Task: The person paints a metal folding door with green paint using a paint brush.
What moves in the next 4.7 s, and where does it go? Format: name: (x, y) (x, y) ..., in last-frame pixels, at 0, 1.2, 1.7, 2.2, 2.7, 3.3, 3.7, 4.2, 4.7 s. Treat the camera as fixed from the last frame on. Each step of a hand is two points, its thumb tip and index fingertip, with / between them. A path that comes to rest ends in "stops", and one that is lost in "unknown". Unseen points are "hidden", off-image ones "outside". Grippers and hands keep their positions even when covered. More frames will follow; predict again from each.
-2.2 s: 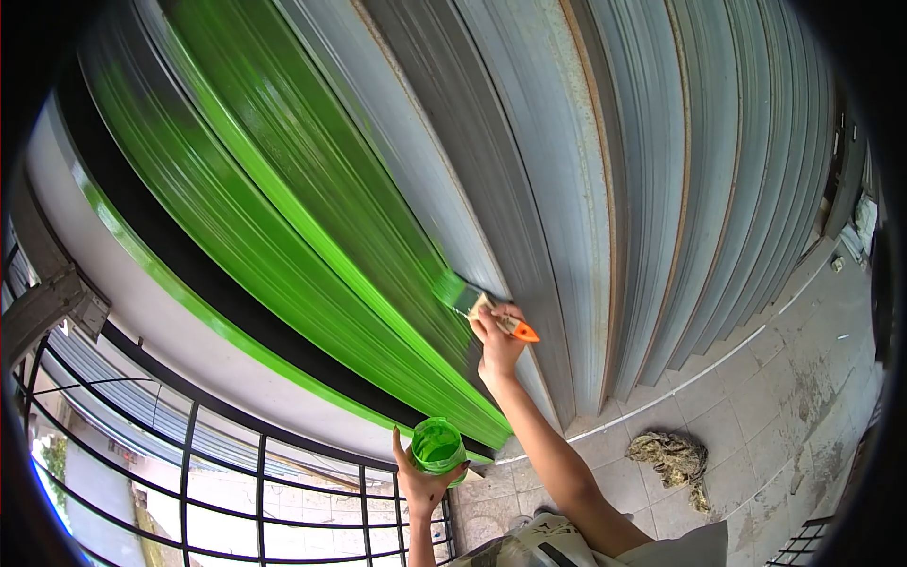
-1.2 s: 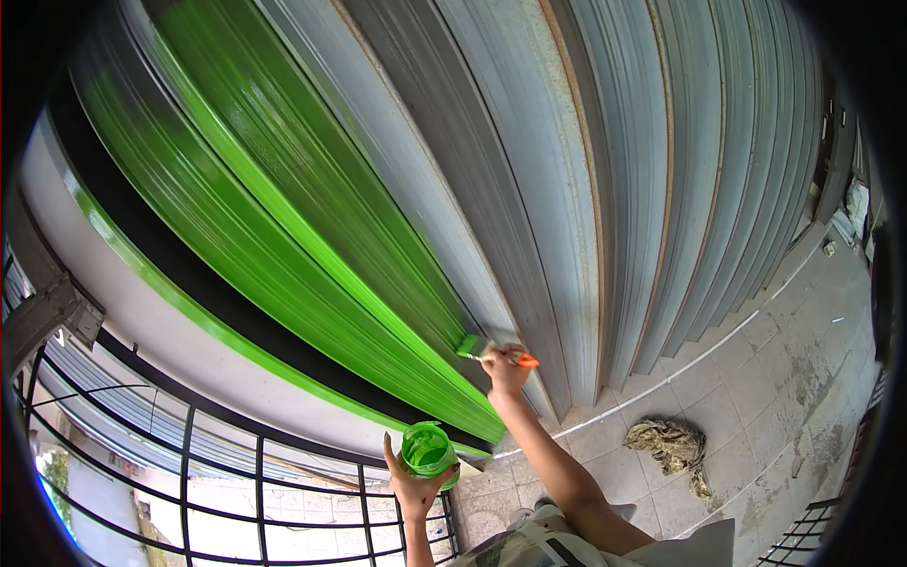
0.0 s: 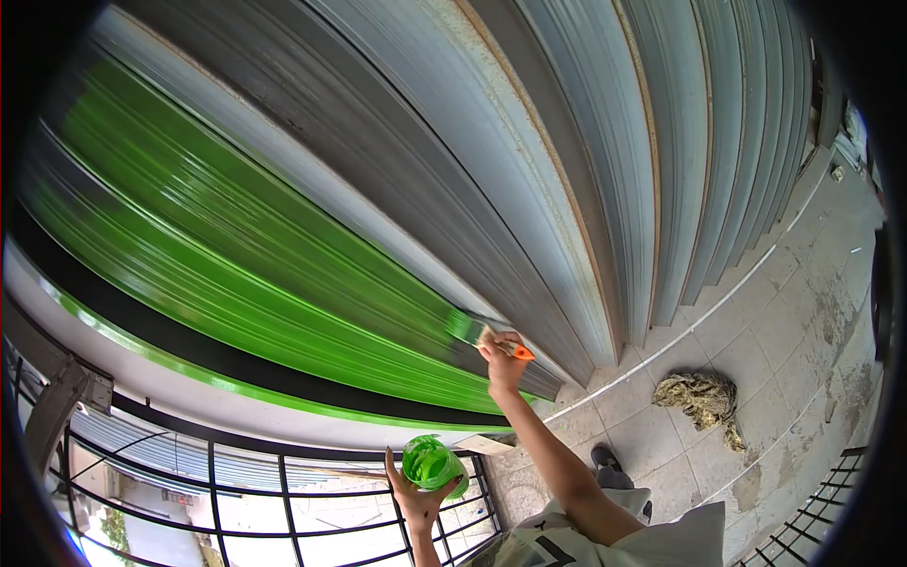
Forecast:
paint brush with orange-tipped handle: (489, 339) (456, 329) (528, 369) (497, 343) (490, 338) (494, 343) (487, 336) (465, 326) (523, 363)
tub of green paint: (431, 465) (432, 469) (436, 480) (446, 482) (451, 477) (451, 476) (442, 476) (445, 479) (451, 482)
left hand: (457, 481)/(388, 450) (460, 483)/(392, 452) (461, 495)/(397, 461) (469, 498)/(409, 464) (477, 494)/(419, 456) (475, 494)/(419, 455) (466, 492)/(409, 456) (468, 496)/(413, 458) (472, 499)/(418, 461)
right hand: (485, 336)/(498, 339) (445, 328)/(456, 333) (521, 365)/(530, 364) (496, 342)/(507, 345) (480, 335)/(491, 336) (481, 340)/(490, 340) (482, 334)/(494, 337) (454, 325)/(464, 330) (520, 362)/(529, 364)

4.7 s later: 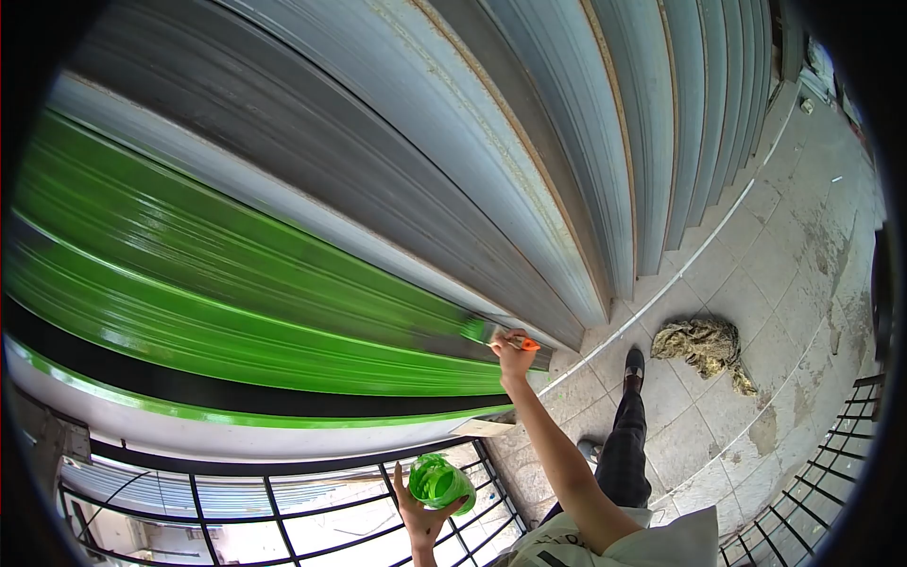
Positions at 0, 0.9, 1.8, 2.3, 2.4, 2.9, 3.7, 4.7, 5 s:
paint brush with orange-tipped handle: (500, 336) (527, 350) (386, 514) (418, 442) (440, 424) (488, 377) (445, 334) (410, 333) (472, 349)
tub of green paint: (438, 483) (429, 482) (374, 482) (431, 462) (446, 457) (475, 456) (441, 474) (490, 489) (493, 494)
left hand: (465, 499)/(398, 464) (460, 497)/(388, 462) (415, 481)/(323, 471) (481, 463)/(358, 472) (494, 457)/(373, 472) (524, 445)/(402, 482) (488, 470)/(383, 494) (533, 482)/(429, 508) (532, 489)/(434, 508)
right hand: (496, 335)/(507, 335) (519, 347)/(530, 344) (404, 508)/(387, 521) (424, 462)/(419, 453) (444, 446)/(438, 432) (492, 372)/(492, 350) (452, 345)/(462, 344) (420, 342)/(436, 336) (480, 357)/(484, 353)

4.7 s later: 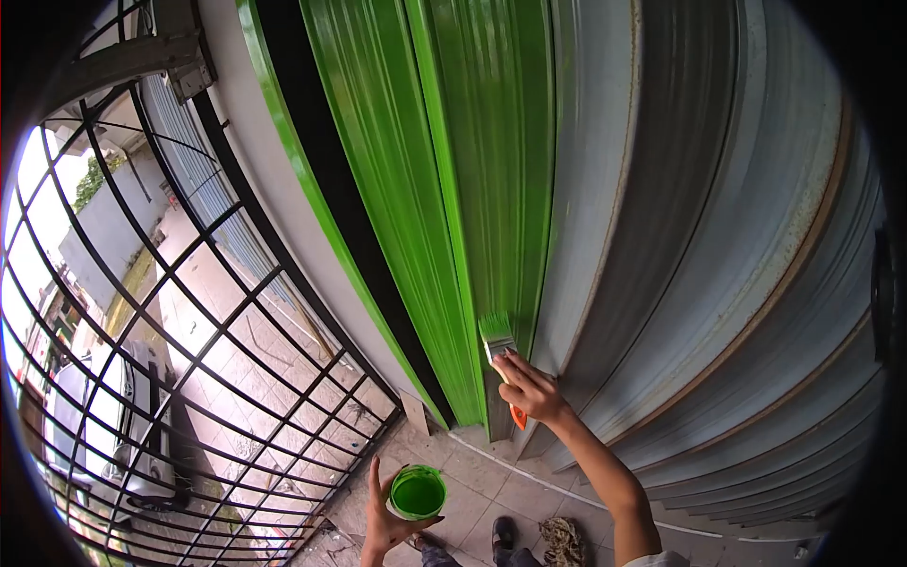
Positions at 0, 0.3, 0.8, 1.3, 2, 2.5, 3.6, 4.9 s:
paint brush with orange-tipped handle: (506, 366) (505, 405) (505, 382) (517, 274) (493, 395) (499, 391) (499, 417) (497, 435)
tub of green paint: (418, 493) (410, 493) (417, 491) (406, 502) (410, 515) (417, 509) (429, 519) (433, 513)
left hand: (441, 519)/(372, 457) (429, 518)/(369, 456) (441, 517)/(375, 451) (431, 529)/(359, 462) (435, 541)/(364, 477) (435, 537)/(376, 471) (434, 543)/(424, 493) (436, 542)/(421, 476)
right hand: (503, 378)/(515, 388) (502, 415)/(507, 416) (502, 397)/(510, 401) (517, 285)/(515, 287) (491, 403)/(492, 404) (493, 400)/(501, 408) (498, 425)/(506, 429) (493, 442)/(495, 445)

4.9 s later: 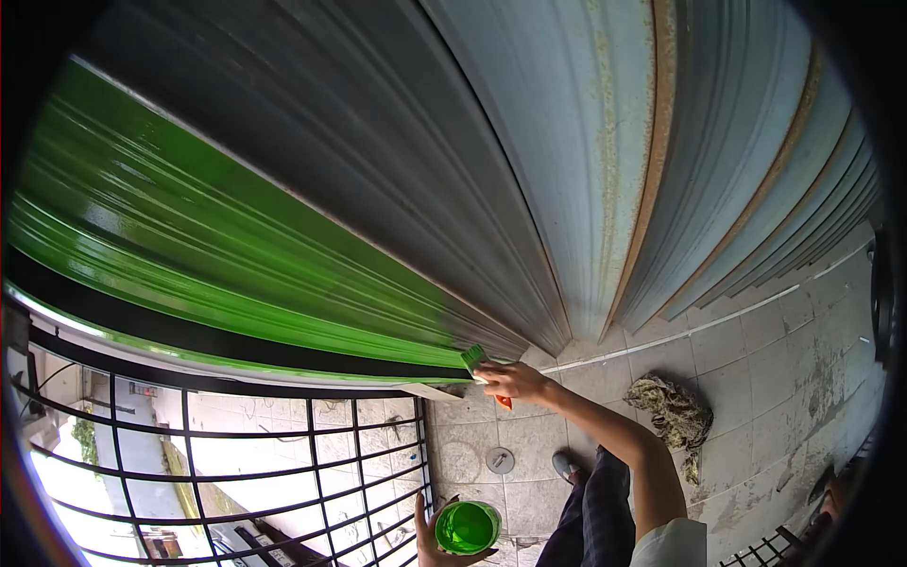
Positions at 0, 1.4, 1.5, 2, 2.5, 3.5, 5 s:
paint brush with orange-tipped handle: (488, 376) (510, 353) (496, 344) (486, 333) (416, 330) (351, 314) (487, 340)
tub of green paint: (466, 527) (451, 533) (452, 533) (450, 538) (441, 545) (411, 565) (405, 565)
left hand: (495, 554)/(422, 496) (478, 554)/(407, 499) (480, 554)/(409, 498) (478, 561)/(407, 506) (473, 566)/(401, 511) outside/(347, 535) outside/(351, 524)
right hand: (489, 386)/(494, 387) (500, 346)/(507, 350) (488, 337)/(496, 342) (484, 333)/(493, 339) (406, 343)/(426, 350) (344, 319)/(369, 334) (481, 331)/(493, 337)

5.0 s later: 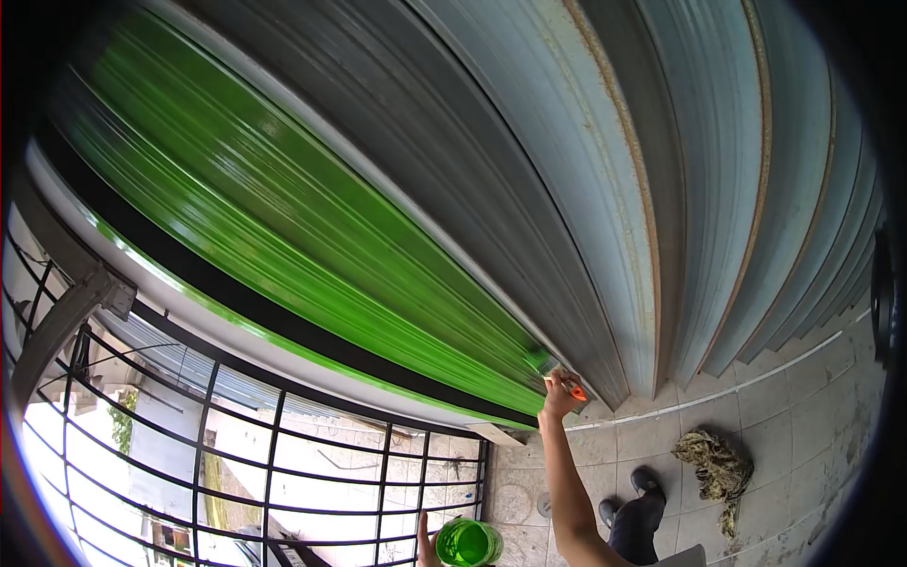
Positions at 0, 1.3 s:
tub of green paint: (466, 544) (491, 525)
left hand: (496, 555)/(428, 508) (516, 534)/(463, 485)

